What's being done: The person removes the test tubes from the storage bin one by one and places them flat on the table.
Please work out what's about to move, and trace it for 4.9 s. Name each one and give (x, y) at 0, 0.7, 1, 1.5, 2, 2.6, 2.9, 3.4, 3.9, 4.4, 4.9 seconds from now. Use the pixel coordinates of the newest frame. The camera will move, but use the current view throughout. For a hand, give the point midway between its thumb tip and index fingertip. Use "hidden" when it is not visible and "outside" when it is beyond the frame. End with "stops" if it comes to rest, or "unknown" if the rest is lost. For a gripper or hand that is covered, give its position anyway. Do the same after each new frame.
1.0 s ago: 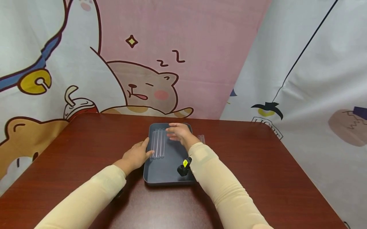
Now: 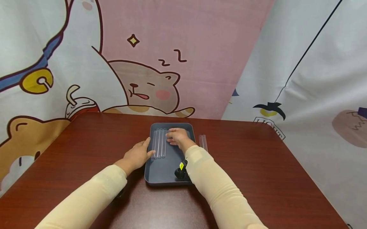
clear test tube: (164, 144) (164, 144) (164, 144) (164, 144) (165, 144) (166, 141) (167, 141) (171, 140) (178, 136) (184, 134) (190, 132)
right hand: (171, 133) (170, 135) (169, 136) (168, 136) (168, 137) (170, 134) (171, 134) (175, 131) (181, 129) (188, 125) (194, 124)

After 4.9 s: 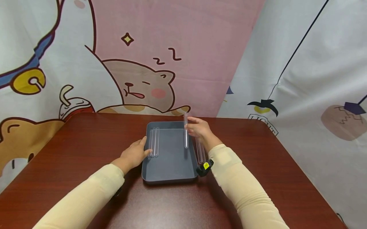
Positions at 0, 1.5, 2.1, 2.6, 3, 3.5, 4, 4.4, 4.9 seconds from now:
clear test tube: (186, 130) (205, 137) (207, 141) (208, 144) (208, 145) stops
right hand: (190, 122) (209, 129) (211, 133) (211, 135) (211, 137) (210, 139) stops

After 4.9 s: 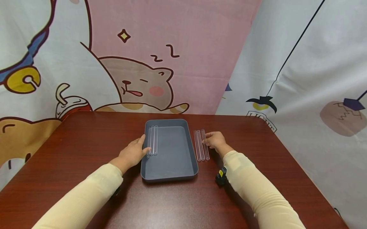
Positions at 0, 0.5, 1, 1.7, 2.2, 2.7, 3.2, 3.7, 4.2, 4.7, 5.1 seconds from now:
right hand: (208, 139) (208, 139) (209, 139) (211, 133) (208, 127) (202, 125) (188, 124) (178, 124) (170, 124) (166, 127) (164, 128)

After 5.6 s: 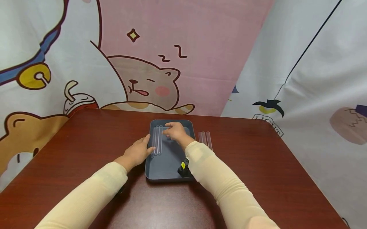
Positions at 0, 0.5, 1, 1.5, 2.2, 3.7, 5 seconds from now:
clear test tube: (160, 141) (160, 141) (160, 141) (160, 141) (161, 141) (162, 138) (176, 132)
right hand: (167, 129) (166, 130) (165, 132) (165, 133) (164, 133) (166, 129) (179, 125)

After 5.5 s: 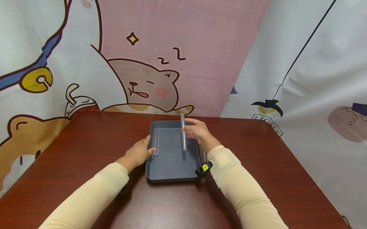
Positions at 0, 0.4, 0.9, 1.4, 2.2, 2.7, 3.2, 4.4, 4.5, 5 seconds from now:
clear test tube: (183, 132) (189, 131) (198, 131) (205, 131) (214, 136) (217, 141) (217, 143) (216, 146) stops
right hand: (187, 124) (193, 124) (202, 123) (209, 124) (219, 129) (222, 133) (222, 136) (220, 138) stops

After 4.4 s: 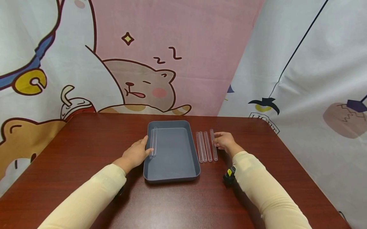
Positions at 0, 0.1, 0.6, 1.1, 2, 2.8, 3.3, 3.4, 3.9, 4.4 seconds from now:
right hand: (217, 138) (217, 138) (216, 140) (216, 140) (217, 139) (215, 129) (206, 124) (204, 124) (194, 122) (186, 120)

